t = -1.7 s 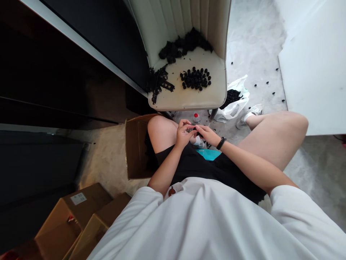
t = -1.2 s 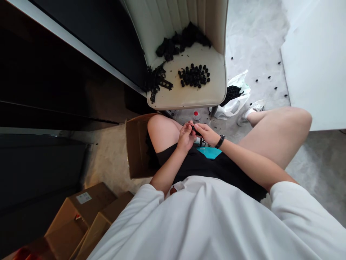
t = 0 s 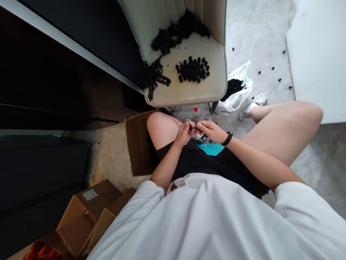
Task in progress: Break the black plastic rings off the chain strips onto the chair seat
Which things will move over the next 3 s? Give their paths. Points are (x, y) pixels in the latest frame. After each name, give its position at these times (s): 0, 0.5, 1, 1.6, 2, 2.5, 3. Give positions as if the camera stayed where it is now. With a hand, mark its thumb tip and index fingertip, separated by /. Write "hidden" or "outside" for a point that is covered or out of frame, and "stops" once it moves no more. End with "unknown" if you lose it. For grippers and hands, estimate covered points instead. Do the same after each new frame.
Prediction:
short black plastic chain strip: (197, 129) (195, 126) (197, 127) (199, 128) (213, 120) (218, 116) (206, 124)
small black plastic ring: hidden hidden hidden (194, 129) (193, 127) (192, 124) (188, 102)
left hand: (187, 122)/(192, 129) (189, 121)/(192, 123) (197, 128)/(199, 130) (190, 119)/(192, 129) (190, 128)/(187, 136) (195, 125)/(193, 121) (188, 102)/(187, 100)
right hand: (197, 124)/(201, 134) (194, 126)/(196, 132) (196, 125)/(200, 131) (199, 125)/(203, 132) (211, 111)/(211, 120) (209, 114)/(212, 122) (202, 135)/(203, 136)

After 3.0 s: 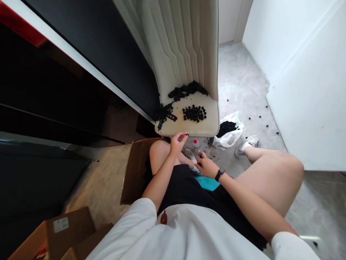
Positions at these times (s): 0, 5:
left hand: (187, 135)/(186, 133) (187, 115)/(184, 108)
right hand: (196, 164)/(197, 166) (196, 172)/(197, 168)

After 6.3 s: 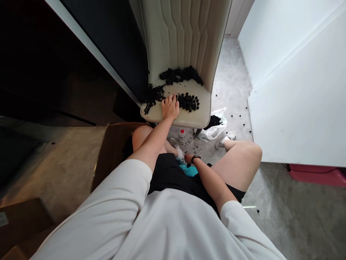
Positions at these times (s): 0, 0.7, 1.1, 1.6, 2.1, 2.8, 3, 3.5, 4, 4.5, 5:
long black plastic chain strip: hidden hidden hidden hidden hidden (187, 144) (188, 149) (186, 160) (187, 158) (189, 161) (186, 157)
left hand: (179, 101)/(176, 94) (180, 102)/(178, 95) (179, 101)/(177, 91) (179, 101)/(176, 98) (179, 100)/(176, 99) (179, 101)/(177, 99) (179, 101)/(176, 99) (177, 106)/(176, 101) (185, 159)/(189, 157) (189, 157)/(192, 155) (187, 157)/(188, 152)

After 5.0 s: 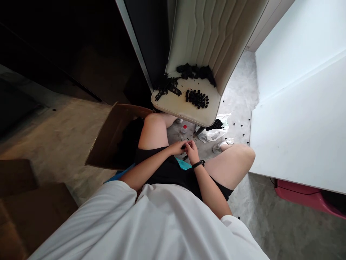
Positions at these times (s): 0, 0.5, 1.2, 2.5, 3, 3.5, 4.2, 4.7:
long black plastic chain strip: (185, 150) (188, 143) (187, 138) (186, 147) (189, 146) (189, 147) (185, 145) (185, 145)
left hand: (185, 150)/(188, 147) (186, 142)/(189, 138) (188, 136)/(186, 137) (186, 137)/(185, 144) (189, 140)/(192, 139) (190, 142)/(191, 139) (185, 133)/(186, 138) (185, 133)/(184, 134)
right hand: (185, 142)/(187, 144) (192, 136)/(191, 138) (190, 137)/(190, 145) (190, 137)/(189, 146) (193, 136)/(192, 144) (193, 135)/(189, 138) (187, 136)/(182, 144) (185, 138)/(182, 142)

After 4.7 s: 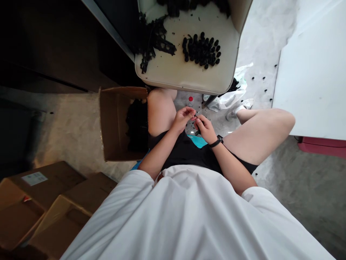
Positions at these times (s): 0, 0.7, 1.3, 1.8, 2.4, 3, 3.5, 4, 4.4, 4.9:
long black plastic chain strip: (197, 126) (203, 127) (212, 128) (205, 129) (201, 128) (204, 128) (203, 126) (203, 121) (203, 122) (201, 126)
small black plastic ring: (195, 116) (198, 120) (195, 120) (188, 63) (184, 64) (189, 63) stops
left hand: (195, 111)/(194, 112) (202, 124)/(199, 124) (196, 124)/(197, 120) (189, 68)/(191, 61) (190, 65)/(185, 59) (202, 120)/(199, 127) (204, 117)/(199, 117) (201, 118)/(196, 114) (202, 120)/(196, 117) (202, 118)/(197, 125)
right hand: (197, 119)/(194, 123) (201, 116)/(201, 125) (216, 109)/(212, 119) (203, 115)/(202, 125) (199, 117)/(195, 125) (202, 117)/(201, 115) (203, 114)/(202, 121) (204, 113)/(203, 119) (202, 114)/(203, 122) (200, 117)/(202, 123)

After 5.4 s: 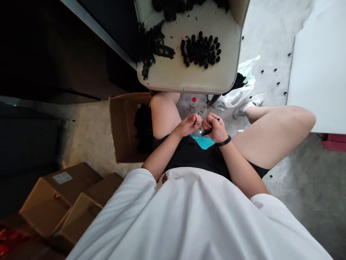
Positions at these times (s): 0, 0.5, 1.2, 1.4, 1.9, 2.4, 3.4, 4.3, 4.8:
long black plastic chain strip: (208, 129) (208, 127) (205, 121) (205, 122) (204, 125) (203, 125) (213, 126) (205, 123) (205, 120)
small black plastic ring: (196, 120) (196, 112) (200, 120) (201, 121) (200, 122) (200, 120) (200, 118) (194, 63) (196, 62)
left hand: (195, 117)/(195, 124) (194, 111)/(199, 108) (204, 121)/(200, 125) (204, 120)/(200, 127) (201, 118)/(202, 124) (204, 118)/(199, 123) (200, 121)/(201, 117) (194, 66)/(195, 60) (196, 74)/(195, 71)
right hand: (208, 115)/(210, 123) (207, 114)/(202, 119) (203, 117)/(206, 128) (205, 117)/(200, 128) (205, 117)/(205, 128) (204, 116)/(204, 127) (205, 120)/(213, 127) (200, 120)/(202, 128) (205, 115)/(201, 123)

